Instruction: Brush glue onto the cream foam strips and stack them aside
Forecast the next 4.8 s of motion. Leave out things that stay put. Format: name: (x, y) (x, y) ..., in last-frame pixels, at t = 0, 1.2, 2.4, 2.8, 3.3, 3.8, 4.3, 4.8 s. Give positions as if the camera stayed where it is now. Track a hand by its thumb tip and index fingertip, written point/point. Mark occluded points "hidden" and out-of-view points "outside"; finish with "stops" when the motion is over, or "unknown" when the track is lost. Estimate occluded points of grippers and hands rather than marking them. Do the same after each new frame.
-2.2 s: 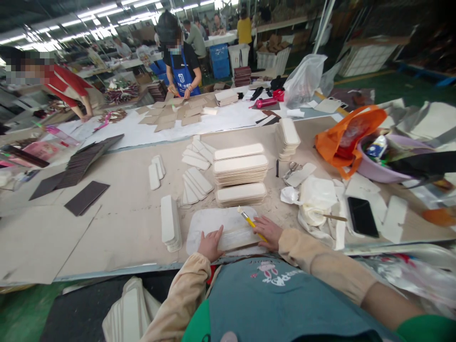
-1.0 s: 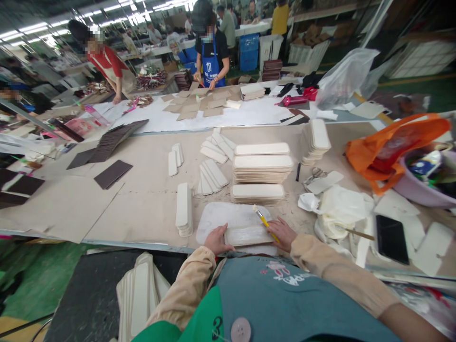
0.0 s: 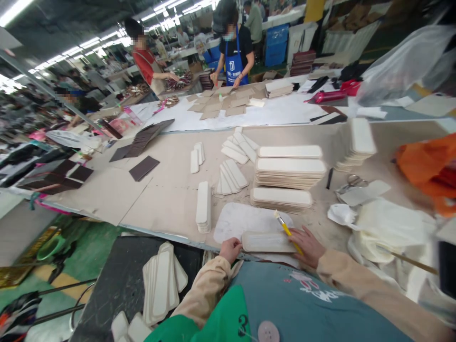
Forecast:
yellow-handled glue brush: (286, 228) (309, 244) (333, 242) (329, 236) (336, 248) (322, 236) (317, 230) (319, 233)
cream foam strip: (202, 201) (202, 198) (202, 200) (277, 241) (284, 258) (276, 245) (274, 240) (274, 240)
tan backing strip: (268, 243) (292, 226) stops
left hand: (240, 245)/(240, 247) (206, 214)/(202, 216) (195, 209)/(197, 207) (260, 234)/(260, 240) (255, 248)/(253, 243) (249, 241)/(244, 236) (246, 236)/(244, 233) (246, 235)/(245, 234)
right hand: (295, 252)/(288, 243) (305, 255)/(306, 253) (324, 254)/(319, 247) (318, 242)/(324, 242) (319, 252)/(331, 252) (306, 238)/(316, 240) (302, 234)/(310, 235) (304, 238)/(313, 239)

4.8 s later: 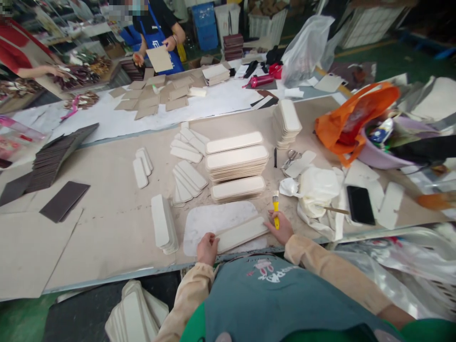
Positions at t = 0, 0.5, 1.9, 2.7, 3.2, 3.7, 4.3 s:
yellow-handled glue brush: (276, 213) (275, 212) (299, 193) (310, 188) (313, 186) (331, 175) (334, 180)
cream foam strip: (242, 234) (242, 234) (266, 227) (278, 225) (282, 224) (294, 214) (293, 213)
left hand: (217, 239)/(215, 237) (218, 240)/(217, 236) (261, 224)/(255, 225) (273, 220)/(266, 224) (279, 219)/(271, 222) (279, 230)/(279, 229) (279, 235)/(271, 225)
right hand: (266, 222)/(272, 220) (267, 222)/(271, 220) (282, 202)/(296, 199) (295, 196)/(306, 195) (300, 193)/(311, 193) (316, 180)/(326, 180) (319, 183)/(328, 183)

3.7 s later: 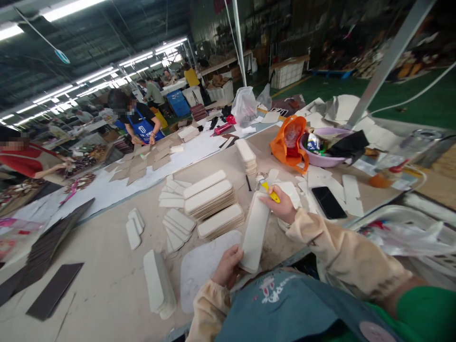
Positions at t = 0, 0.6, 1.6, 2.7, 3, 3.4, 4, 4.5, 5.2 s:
yellow-handled glue brush: (270, 191) (276, 193) (278, 195) (275, 189) (270, 190) (268, 192) (268, 193) (270, 194) (273, 222)
left hand: (244, 250)/(251, 249) (252, 255)/(248, 248) (249, 255)/(248, 246) (257, 258)/(261, 250) (254, 240)/(268, 245) (264, 249)/(265, 249) (266, 262)/(264, 250) (262, 262)/(261, 253) (259, 256)/(256, 244)
right hand: (261, 198)/(270, 195) (267, 199)/(275, 197) (270, 201)/(278, 198) (264, 197)/(274, 192) (259, 198)/(269, 194) (258, 201)/(267, 195) (258, 201)/(267, 196) (260, 202)/(270, 197) (258, 232)/(266, 222)

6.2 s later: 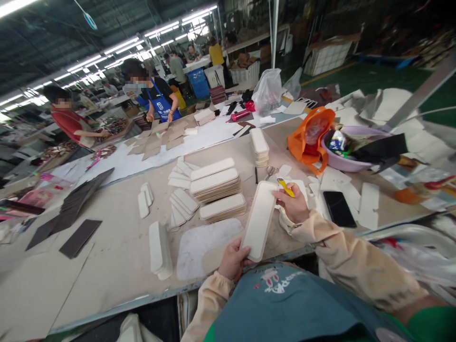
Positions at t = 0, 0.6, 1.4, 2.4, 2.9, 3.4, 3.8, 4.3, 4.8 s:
yellow-handled glue brush: (286, 188) (290, 185) (288, 189) (285, 200) (277, 220) (269, 225) (268, 227) (264, 227) (261, 224)
cream foam strip: (259, 220) (260, 218) (260, 221) (252, 226) (242, 238) (232, 237) (231, 233) (230, 234) (225, 231)
tan backing strip: (269, 224) (268, 223) (268, 225) (254, 235) (245, 248) (234, 247) (231, 243) (230, 244) (225, 241)
left hand: (251, 247)/(252, 240) (249, 244)/(247, 235) (247, 251)/(253, 240) (230, 251)/(228, 243) (208, 252)/(207, 250) (197, 241)/(197, 243) (198, 236)/(197, 233) (197, 232)/(198, 232) (197, 230)/(200, 229)
right hand: (274, 193)/(288, 190) (278, 191)/(291, 188) (277, 194)/(289, 190) (274, 211)/(285, 203) (270, 235)/(278, 224) (261, 237)/(271, 228) (258, 238)/(268, 229) (256, 238)/(265, 230) (253, 235)/(263, 227)

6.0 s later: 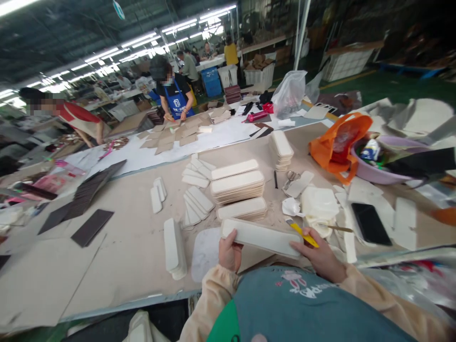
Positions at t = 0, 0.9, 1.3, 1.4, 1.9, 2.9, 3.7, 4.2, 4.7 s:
yellow-handled glue brush: (305, 236) (293, 215) (277, 200) (274, 197) (269, 196) (296, 215) (349, 239) (334, 232) (345, 241)
cream foam strip: (261, 237) (254, 226) (243, 210) (242, 209) stops
tan backing strip: (261, 248) (254, 235) hidden hidden hidden hidden hidden hidden hidden
left hand: (236, 230)/(233, 223) (227, 226)/(228, 229) (222, 213)/(221, 221) (221, 212)/(220, 218) (220, 211)/(218, 215) (243, 224)/(243, 212) (251, 222)/(249, 213) (225, 266)/(220, 259) (225, 267)/(218, 264)
right hand: (292, 241)/(303, 237) (283, 219)/(293, 219) unknown

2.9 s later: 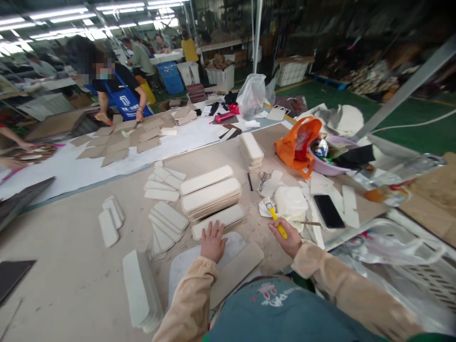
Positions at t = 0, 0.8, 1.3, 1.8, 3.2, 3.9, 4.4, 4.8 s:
yellow-handled glue brush: (277, 222) (323, 237) (310, 232) (320, 239) (312, 248) (221, 288) (224, 283) (253, 261)
left hand: (225, 239)/(224, 225) (233, 236)/(231, 226) (211, 294)/(204, 286) (211, 295)/(202, 293) (209, 301)/(210, 299) stops
right hand: (272, 228)/(276, 228) (319, 237)/(315, 234) (306, 231)/(302, 229) (317, 242)/(309, 238) (313, 254)/(306, 246) (222, 287)/(224, 290) (226, 282)/(228, 284) (251, 262)/(252, 263)

